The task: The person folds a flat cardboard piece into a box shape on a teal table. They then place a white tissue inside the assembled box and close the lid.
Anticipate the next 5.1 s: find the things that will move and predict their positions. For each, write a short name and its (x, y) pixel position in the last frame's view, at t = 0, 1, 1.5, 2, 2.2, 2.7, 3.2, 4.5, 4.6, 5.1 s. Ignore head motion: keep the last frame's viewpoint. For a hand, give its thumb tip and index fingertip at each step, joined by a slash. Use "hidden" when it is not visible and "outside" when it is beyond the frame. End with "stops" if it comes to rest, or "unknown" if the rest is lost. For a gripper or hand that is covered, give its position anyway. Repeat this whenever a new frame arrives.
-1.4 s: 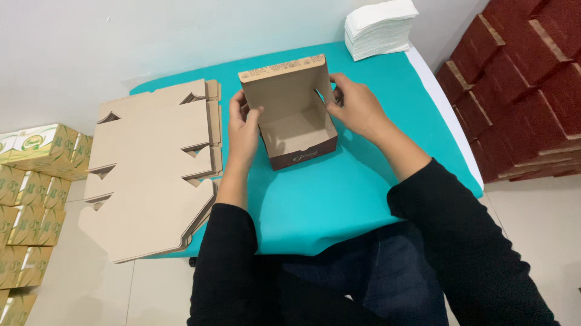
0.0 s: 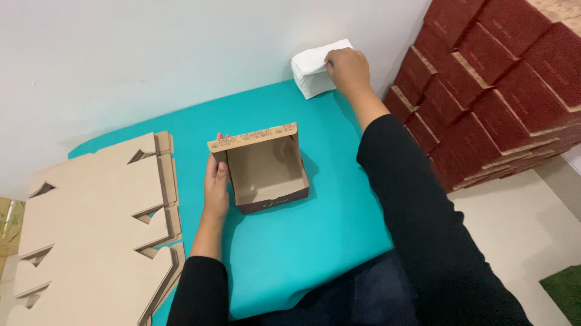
brown cardboard box with patterned lid: (263, 170) (266, 169) (245, 168) (244, 170) (249, 171) (253, 170) (252, 162) (263, 171) stops
white tissue: (320, 57) (320, 38) (281, 127) (252, 193) (256, 196) (264, 185) stops
left hand: (222, 164)/(219, 138) (233, 164)/(232, 149) (217, 160)/(214, 160) (208, 162)/(214, 158) (214, 163)/(218, 159) (205, 161)/(209, 140) (212, 161)/(213, 145) (216, 165)/(218, 151) stops
right hand: (330, 63)/(328, 62) (332, 42)/(329, 34) (263, 171)/(261, 173) (267, 196)/(269, 197) (260, 210)/(270, 207) (287, 152)/(311, 164) (286, 156)/(306, 145) (297, 154)/(306, 154) stops

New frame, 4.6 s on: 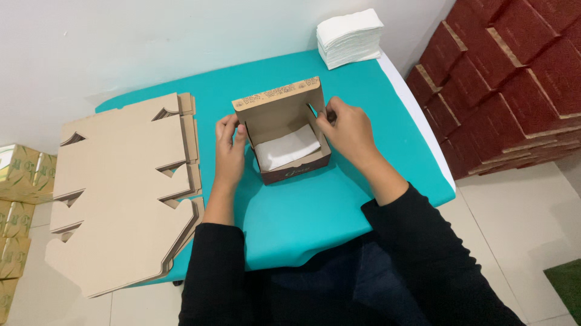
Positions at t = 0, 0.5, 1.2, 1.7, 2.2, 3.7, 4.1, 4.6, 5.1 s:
left hand: (242, 126)/(243, 114) (242, 125)/(244, 114) (251, 130)/(243, 115) (253, 159)/(251, 124) (253, 169)/(251, 129) (266, 166)/(264, 141) (264, 161)/(266, 141) (261, 157)/(245, 133) (263, 151)/(238, 127)
right hand: (321, 117)/(330, 120) (322, 118)/(331, 119) (315, 132)/(324, 127) (318, 134)/(324, 132) (328, 148)/(330, 104) (317, 148)/(307, 139) (323, 154)/(310, 142) (319, 163)/(304, 145) (322, 148)/(330, 130)

